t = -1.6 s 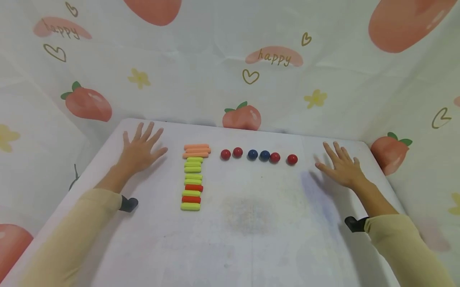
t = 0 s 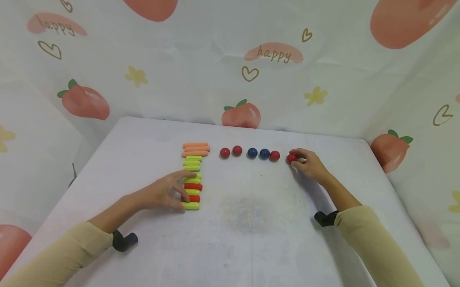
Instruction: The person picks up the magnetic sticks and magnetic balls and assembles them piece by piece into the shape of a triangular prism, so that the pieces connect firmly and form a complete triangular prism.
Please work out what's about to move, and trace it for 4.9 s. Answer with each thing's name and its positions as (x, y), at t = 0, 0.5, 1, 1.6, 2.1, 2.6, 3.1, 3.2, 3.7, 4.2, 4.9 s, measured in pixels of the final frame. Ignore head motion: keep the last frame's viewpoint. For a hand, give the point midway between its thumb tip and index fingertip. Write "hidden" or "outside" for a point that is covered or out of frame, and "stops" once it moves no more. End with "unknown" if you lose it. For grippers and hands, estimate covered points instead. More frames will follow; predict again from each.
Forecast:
red magnetic ball: (292, 159) (291, 169) (283, 178) (268, 183) (264, 183) (270, 183) (269, 182) (269, 183) (270, 182) (269, 182) (269, 186)
red magnetic ball: (225, 152) (225, 152) (225, 152) (225, 152) (225, 152) (225, 152) (225, 155) (226, 157) (235, 170) (242, 176) (245, 171)
yellow magnetic stick: (190, 206) (201, 200) (225, 183) (243, 180) (250, 182) (255, 179) stops
left hand: (185, 208) (197, 202) (220, 184) (241, 177) (245, 174) (224, 148) (225, 148) (225, 151) (234, 165) (241, 172) (213, 170)
right hand: (290, 158) (289, 169) (280, 179) (264, 183) (260, 185) (266, 183) (266, 184) (266, 184) (266, 184) (266, 183) (267, 187)

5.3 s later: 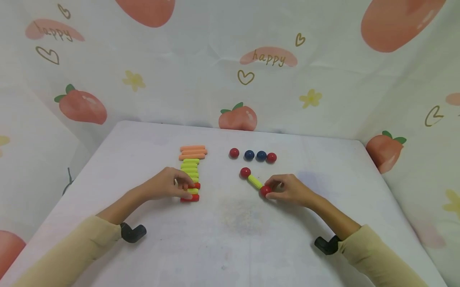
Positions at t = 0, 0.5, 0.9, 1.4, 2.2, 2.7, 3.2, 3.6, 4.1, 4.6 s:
red magnetic stick: (190, 199) (190, 198) (204, 196) (239, 194) (249, 193) stops
yellow magnetic stick: (193, 191) (193, 191) (193, 191) (193, 191) (193, 191) (193, 191) (190, 192) (194, 192) (226, 183) (238, 180)
left hand: (190, 193) (183, 202) (197, 199) (234, 195) (227, 188) (191, 189) (184, 193) (191, 194) (221, 182) (234, 178)

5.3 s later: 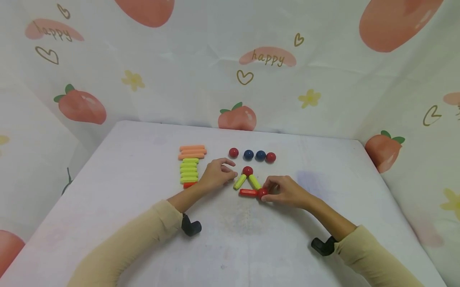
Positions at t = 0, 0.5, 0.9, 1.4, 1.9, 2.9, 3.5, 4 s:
red magnetic ball: (234, 152) (234, 152) (233, 156) (233, 170) (234, 175) (234, 191) stops
left hand: (234, 170) (231, 148) (231, 152) (228, 160) (235, 177) (234, 193) stops
right hand: (261, 197) (261, 197) (261, 197) (261, 197) (261, 197) (259, 191) (246, 172) (247, 172)

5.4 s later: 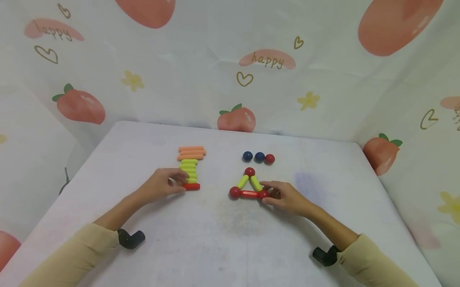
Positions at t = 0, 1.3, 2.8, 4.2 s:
red magnetic stick: (191, 187) (238, 163) (251, 164) (251, 164)
yellow magnetic stick: (191, 181) (191, 181) (191, 181) (223, 182)
left hand: (184, 186) (238, 166) (191, 174) (221, 179)

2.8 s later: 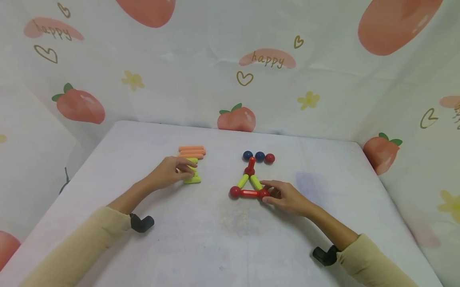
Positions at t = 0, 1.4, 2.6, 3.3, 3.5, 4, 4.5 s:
yellow magnetic stick: (192, 181) (223, 181) (238, 187) stops
blue magnetic ball: (247, 156) (247, 156) (247, 156) (248, 155) (246, 155) (245, 156) (240, 178)
left hand: (191, 173) (222, 179) (231, 173) (249, 156) (247, 156) (244, 150) (240, 173)

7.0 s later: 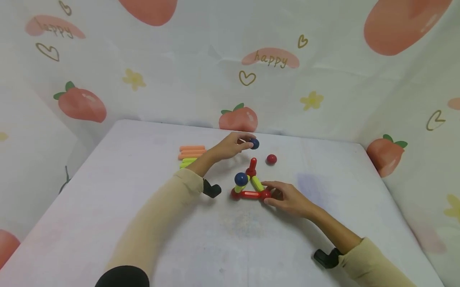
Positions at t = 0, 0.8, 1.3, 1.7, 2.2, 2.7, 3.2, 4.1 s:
blue magnetic ball: (254, 143) (256, 155) stops
long orange magnetic stick: (189, 156) (189, 156) (189, 156) (189, 156) (189, 156) (191, 158) (198, 148) (242, 167)
left hand: (253, 144) (254, 155) (234, 151) (200, 153) (182, 153) (180, 155) (190, 136) (243, 153)

